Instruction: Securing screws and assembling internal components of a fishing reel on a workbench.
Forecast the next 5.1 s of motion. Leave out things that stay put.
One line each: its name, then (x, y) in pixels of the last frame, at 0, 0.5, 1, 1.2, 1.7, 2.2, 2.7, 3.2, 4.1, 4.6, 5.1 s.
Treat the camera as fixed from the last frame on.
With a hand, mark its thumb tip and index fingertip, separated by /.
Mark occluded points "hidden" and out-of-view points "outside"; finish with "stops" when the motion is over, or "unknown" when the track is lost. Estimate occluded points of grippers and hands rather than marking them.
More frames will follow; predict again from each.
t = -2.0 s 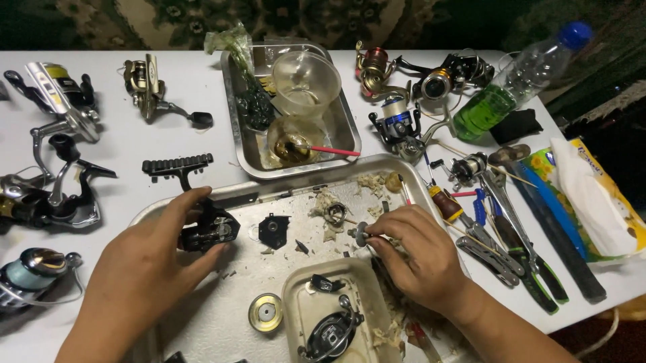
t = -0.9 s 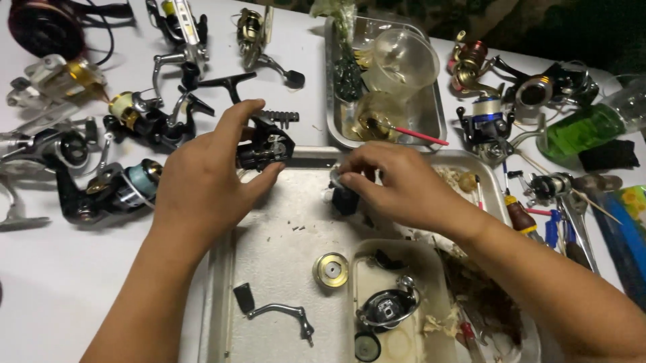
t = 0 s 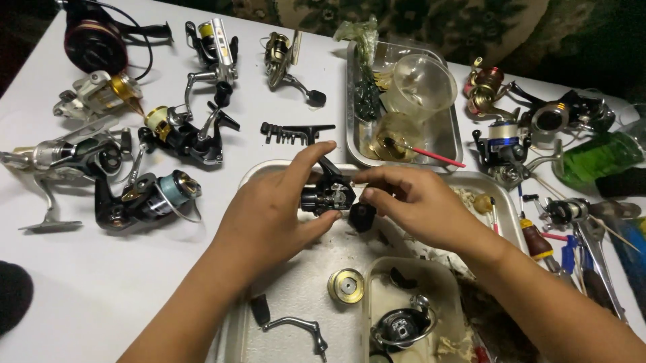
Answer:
black fishing reel body: (328, 192) (364, 220) (380, 215) (381, 217) (369, 216) (369, 215) (365, 217) (368, 193) (367, 211) (361, 214) (361, 214)
long screwdriver with red handle: (474, 341) (474, 341) (474, 341) (474, 341) (474, 341) (474, 341) (474, 341) (472, 331) (497, 265) (467, 264) (455, 264)
left hand: (333, 219)/(331, 147) (370, 253)/(366, 179) (363, 224)/(366, 205) (368, 222)/(369, 196) (374, 246)/(382, 196) (379, 253)/(378, 176) (371, 250)/(377, 183) (378, 230)/(376, 175) (381, 248)/(390, 184) (374, 249)/(389, 196) (373, 246)/(384, 202)
right hand: (366, 191)/(351, 178) (388, 224)/(374, 210) (403, 214)/(391, 202) (403, 215)/(392, 204) (407, 209)/(397, 185) (493, 255)/(483, 232) (468, 265)/(462, 260) outside/(483, 353) (527, 299)/(506, 276) (492, 288)/(468, 263) (481, 290)/(461, 264)

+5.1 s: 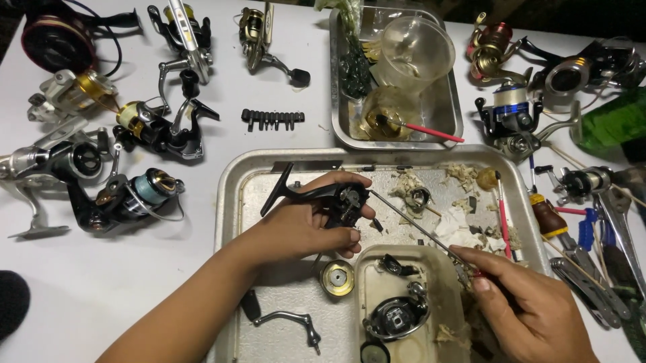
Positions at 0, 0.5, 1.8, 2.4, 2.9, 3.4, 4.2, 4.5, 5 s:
black fishing reel body: (343, 204) (343, 205) (333, 210) (332, 210) (331, 217) (336, 230) (319, 191) stops
long screwdriver with red handle: (449, 252) (447, 253) (420, 262) (419, 260) (413, 263) (411, 272) (419, 230) (428, 219) (428, 218)
left hand: (357, 238)/(369, 189) (360, 233)/(375, 181) (362, 231)/(367, 208) (367, 231)/(370, 198) (379, 237)/(369, 196) (385, 255)/(371, 203) (363, 200)/(349, 171) (367, 206)/(349, 167) (370, 215)/(349, 167)
right hand: (478, 279)/(458, 251) (476, 279)/(456, 252) (442, 287)/(425, 259) (446, 286)/(422, 260) (443, 291)/(412, 269) (438, 301)/(410, 270) (450, 259)/(425, 235) (452, 230)/(467, 255) (453, 245)/(446, 217)

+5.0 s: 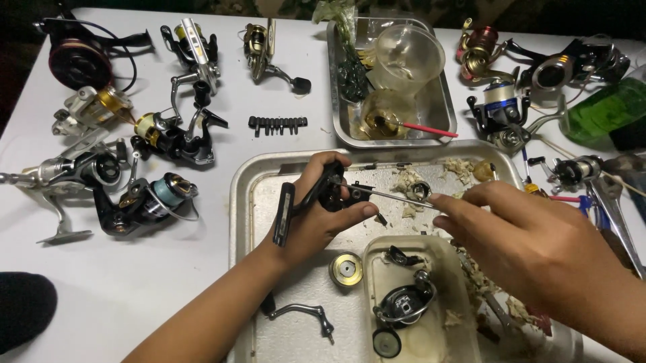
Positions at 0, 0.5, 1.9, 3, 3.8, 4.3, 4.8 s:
left hand: (372, 206)/(350, 164) (371, 203)/(348, 164) (368, 199)/(348, 170) (369, 201)/(352, 174) (365, 196)/(349, 174) stops
right hand: (450, 229)/(441, 203) (450, 216)/(455, 199) (448, 229)/(462, 222) (452, 228)/(460, 219) (449, 224)/(448, 201) (448, 227)/(446, 207) (444, 239)/(443, 202)

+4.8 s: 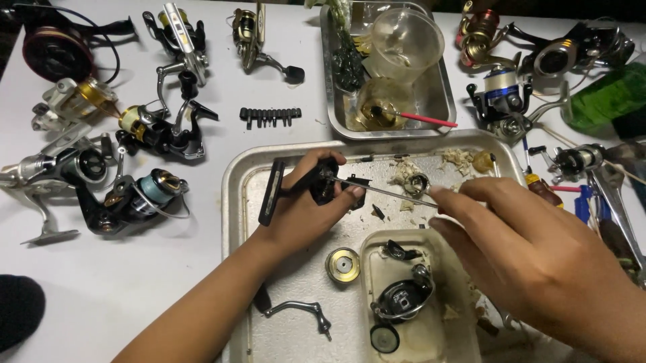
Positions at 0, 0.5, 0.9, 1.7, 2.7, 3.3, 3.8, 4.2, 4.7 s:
black fishing reel body: (319, 180) (320, 180) (315, 177) (318, 179) (304, 166) (287, 160) (294, 166) (295, 184) (326, 202)
long screwdriver with red handle: (424, 203) (422, 204) (415, 195) (422, 192) (440, 187) (432, 204) (439, 206) (517, 230) (481, 259)
left hand: (358, 188)/(344, 166) (359, 189)/(345, 167) (354, 183)/(339, 164) (356, 188)/(340, 162) (343, 175)/(327, 146) (330, 184)/(307, 136) (326, 194)/(317, 142) (314, 211)/(321, 166) (346, 240)/(365, 197)
right hand: (442, 232)/(441, 194) (437, 232)/(434, 193) (435, 218)/(429, 186) (437, 210)/(426, 165) (469, 206)/(466, 177) (459, 218)/(453, 191) (467, 223)/(458, 191) (545, 247)/(538, 228) (499, 290)/(503, 283)

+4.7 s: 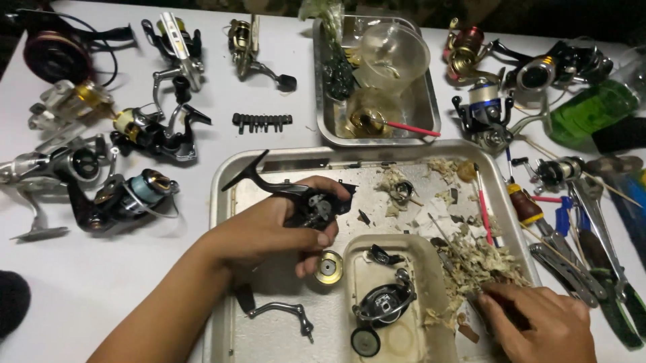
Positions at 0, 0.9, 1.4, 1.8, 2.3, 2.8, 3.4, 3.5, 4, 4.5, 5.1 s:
black fishing reel body: (311, 207) (328, 221) (325, 224) (324, 224) (322, 221) (318, 214) (323, 236) (331, 238) (337, 243) (343, 203) (379, 212)
long screwdriver with red handle: (464, 267) (429, 250) (411, 243) (408, 243) (413, 242) (444, 235) (526, 254) (527, 254) (518, 253) (472, 258) hidden
left hand: (328, 244)/(349, 203) (331, 207)/(356, 207) (333, 208)/(356, 211) (333, 209)/(358, 213) (327, 195)/(354, 209) (333, 211)/(346, 205) (295, 252)/(329, 222) (312, 240)/(327, 223) (300, 231)/(342, 206) (351, 237)/(373, 199) (394, 250)/(381, 268)
right hand: (481, 298)/(485, 291) (451, 274)/(438, 253) (427, 260)/(413, 239) (419, 258)/(407, 239) (427, 256)/(413, 239) (456, 251)/(448, 235) (539, 268)/(528, 251) (538, 271)/(528, 254) (533, 271)/(525, 252) (486, 281)/(481, 268) (406, 217)/(411, 207)

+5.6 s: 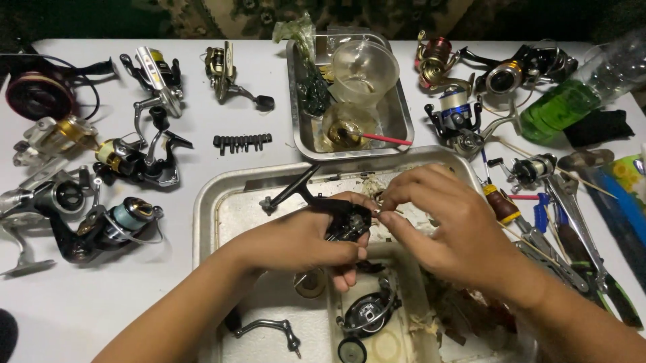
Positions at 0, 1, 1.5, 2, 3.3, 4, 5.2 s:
black fishing reel body: (346, 220) (333, 215) (259, 172) (231, 193) (236, 200) stops
tiny metal reel part: (378, 210) (405, 222) (419, 203) (417, 204) (427, 181) (386, 187) (369, 169)
left hand: (368, 250)/(358, 256) (347, 241)/(361, 209) (271, 202)/(277, 169) (252, 210)/(226, 196) (357, 208)/(358, 193) (382, 179)/(389, 163) (365, 170)/(372, 143)
right hand: (384, 217)/(384, 210) (407, 225)/(411, 224) (426, 209)/(425, 205) (423, 209)/(423, 209) (431, 186)/(425, 188) (394, 190)/(387, 189) (434, 247)/(431, 239)

